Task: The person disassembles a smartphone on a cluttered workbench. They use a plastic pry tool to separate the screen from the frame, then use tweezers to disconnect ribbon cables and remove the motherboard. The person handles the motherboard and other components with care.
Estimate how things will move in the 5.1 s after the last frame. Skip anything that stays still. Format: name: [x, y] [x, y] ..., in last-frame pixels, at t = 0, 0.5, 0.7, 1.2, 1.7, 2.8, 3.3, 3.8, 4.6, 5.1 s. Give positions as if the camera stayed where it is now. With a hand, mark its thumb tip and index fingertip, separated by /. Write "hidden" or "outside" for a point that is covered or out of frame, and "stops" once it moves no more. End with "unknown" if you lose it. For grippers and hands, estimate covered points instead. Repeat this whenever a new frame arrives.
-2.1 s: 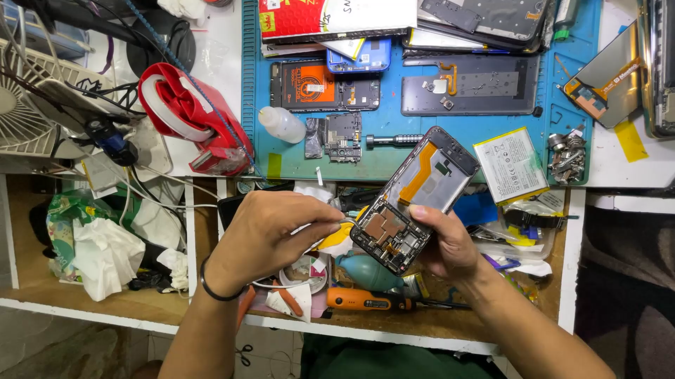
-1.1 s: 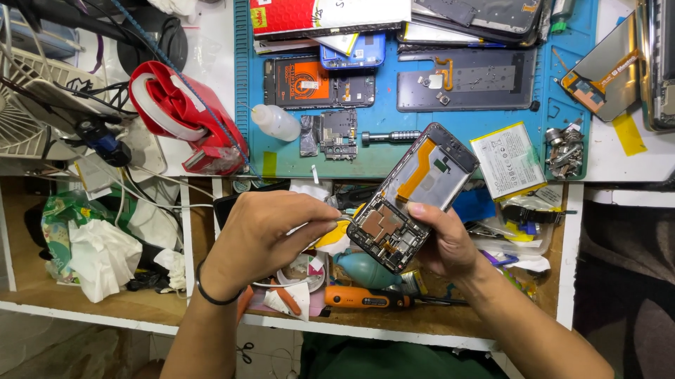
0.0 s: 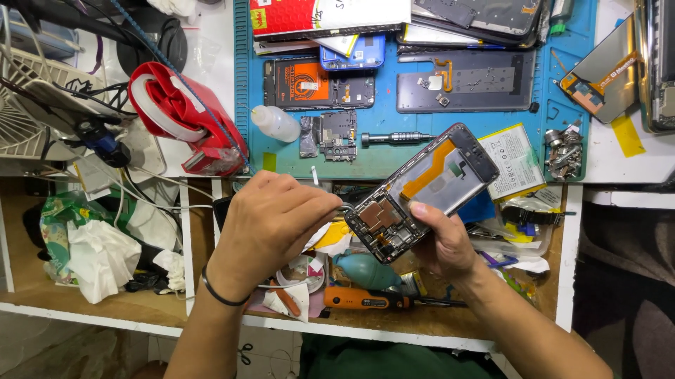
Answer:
opened smartphone with exposed motherboard: [422, 193] [428, 191] [433, 188] [453, 182] [446, 187] [442, 190] [436, 192] [428, 190] [415, 194] [413, 196]
curved metal tweezers: [344, 207] [343, 201] [332, 199] [336, 234] [346, 202] [345, 204] [346, 211] [345, 213] [340, 217] [343, 218]
left hand: [337, 206]/[341, 206] [326, 196]/[333, 203] [305, 195]/[322, 197] [377, 239]/[343, 243] [330, 212]/[341, 200] [319, 210]/[334, 206] [324, 213]/[342, 207] [318, 211]/[334, 211] [326, 213]/[336, 218] [328, 216]/[344, 220]
right hand: [411, 200]/[397, 191] [411, 208]/[382, 203] [418, 206]/[391, 208] [439, 191]/[410, 180] [429, 194]/[407, 188] [422, 210]/[408, 198] [423, 222]/[415, 210] [413, 219]/[406, 204] [406, 206]/[399, 186] [409, 197]/[401, 182]

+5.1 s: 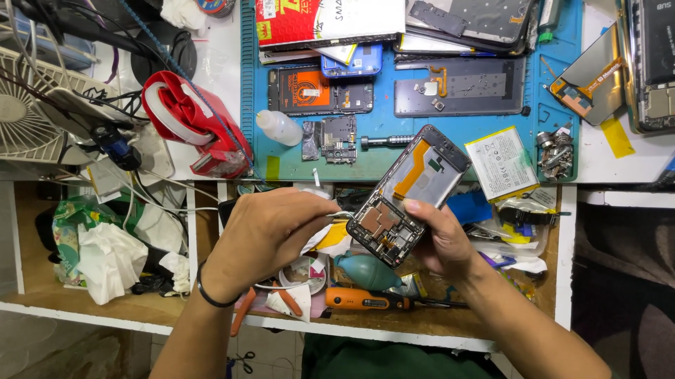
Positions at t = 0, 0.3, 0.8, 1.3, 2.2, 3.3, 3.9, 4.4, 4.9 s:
curved metal tweezers: [341, 215] [344, 215] [347, 215] [350, 220] [349, 230] [346, 220] stops
left hand: [327, 213]/[342, 217] [329, 216]/[345, 214] [330, 220]/[347, 215] [339, 226]/[345, 222] [337, 235]/[343, 224] [333, 225]/[336, 219] stops
right hand: [405, 197]/[397, 182] [404, 194]/[396, 184] [403, 198]/[395, 185] [411, 204]/[395, 182] [408, 210]/[389, 187] [407, 208]/[391, 184] stops

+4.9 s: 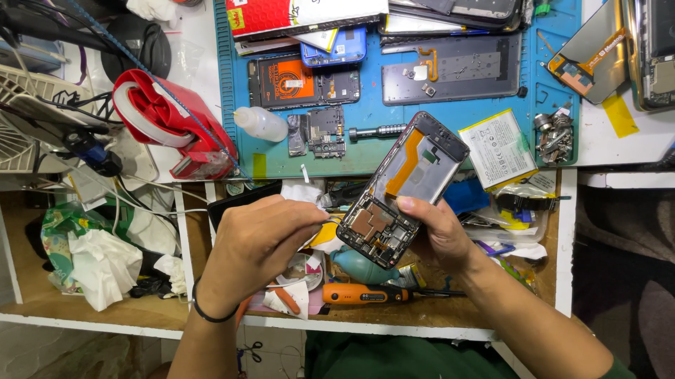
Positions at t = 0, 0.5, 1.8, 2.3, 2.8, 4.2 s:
opened smartphone with exposed motherboard: [403, 189] [416, 182] [429, 188] [377, 239] [405, 210] [398, 238]
curved metal tweezers: [331, 218] [304, 196] [328, 212] [280, 205] hidden hidden
left hand: [319, 226]/[323, 218] [291, 199]/[291, 194] [372, 201]/[346, 225] [330, 218]/[289, 230] [320, 165]/[338, 156] [388, 197]/[413, 176]
right hand: [402, 200]/[386, 175] [405, 200]/[396, 196] [374, 206]/[357, 206] [419, 190]/[344, 218] [445, 174]/[355, 202] [424, 199]/[352, 263]

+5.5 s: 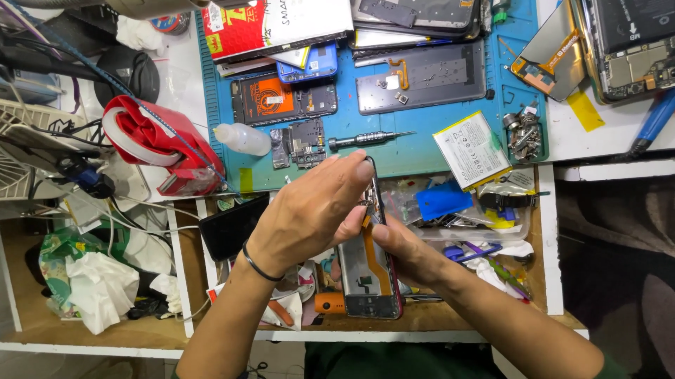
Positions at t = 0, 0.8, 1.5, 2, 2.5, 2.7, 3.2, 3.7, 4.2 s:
opened smartphone with exposed motherboard: [369, 242] [389, 246] [387, 246] [405, 244] [398, 246] [370, 246] [361, 254] [370, 248] [373, 249]
left hand: [357, 199]/[358, 174] [366, 203]/[383, 126] [362, 196]/[382, 125] [367, 193]/[390, 111] [370, 202]/[369, 115] [356, 216]/[349, 129] [355, 237]/[352, 170] [363, 236]/[356, 170] [353, 241]/[353, 188]
right hand: [377, 232]/[333, 233] [420, 192]/[337, 225] [413, 184]/[335, 225] [423, 174]/[343, 211] [426, 179]/[349, 216] [403, 219]/[329, 250] [367, 275]/[338, 228] [378, 271]/[351, 240] [364, 264]/[339, 215]

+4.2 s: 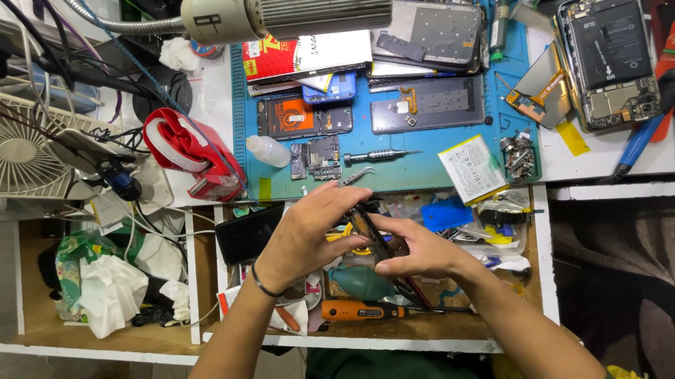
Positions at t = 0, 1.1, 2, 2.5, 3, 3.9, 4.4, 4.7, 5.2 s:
opened smartphone with exposed motherboard: [386, 251] [419, 199] [448, 191] [387, 287] [389, 276] [436, 213] [430, 200] [424, 203] [426, 198]
blue braided cord: [182, 118] [182, 118] [182, 118] [182, 118] [182, 110] [181, 116] [209, 142] [219, 159] [305, 269]
left hand: [369, 241]/[372, 191] [391, 240]/[332, 199] [411, 247]/[355, 228] [253, 220]/[243, 220] [250, 206]/[253, 210] [229, 222]/[231, 227] [306, 235]/[314, 228] [324, 249]/[307, 269] [342, 266]/[342, 256]
right hand: [377, 265]/[352, 221] [389, 247]/[374, 184] [403, 214]/[405, 186] [352, 288]/[331, 273] [349, 272]/[335, 267] [374, 229]/[363, 206] [374, 229]/[368, 206] [374, 237]/[367, 212] [379, 235]/[372, 209]

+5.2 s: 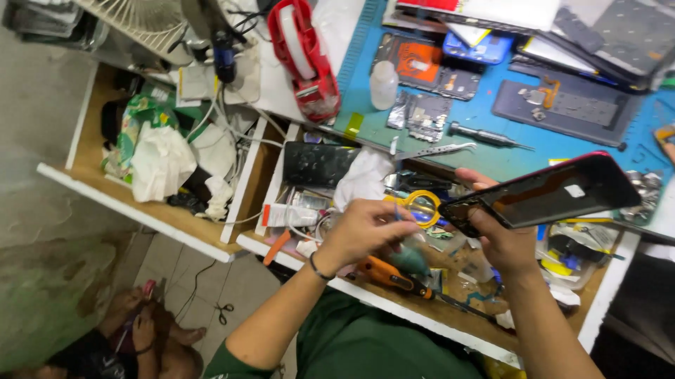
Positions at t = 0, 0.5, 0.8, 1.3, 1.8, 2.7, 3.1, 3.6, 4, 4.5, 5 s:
opened smartphone with exposed motherboard: [540, 196] [532, 199] [509, 205] [505, 204] [535, 199] [550, 206] [561, 205] [561, 207] [558, 207] [553, 207] [538, 193]
blue braided cord: [397, 213] [389, 73] [384, 88] [399, 81] [436, 63] [488, 80] [500, 76] [500, 77] [493, 74] [473, 77] [451, 75]
left hand: [416, 227]/[414, 219] [401, 197]/[401, 189] [420, 204]/[413, 195] [423, 202]/[426, 190] [462, 214]/[467, 206] [485, 220]/[470, 226] [483, 230]/[474, 234] [482, 233]/[470, 235] [476, 229]/[462, 235] [450, 219]/[442, 221] [453, 209]/[443, 211]
right hand: [466, 214]/[471, 185] [464, 218]/[469, 188] [450, 232]/[448, 204] [448, 233]/[444, 206] [490, 225]/[496, 201] [501, 230]/[508, 210] [512, 227]/[520, 208] [506, 230]/[517, 209] [505, 231]/[510, 213] [485, 220]/[475, 207] [477, 215]/[482, 186]

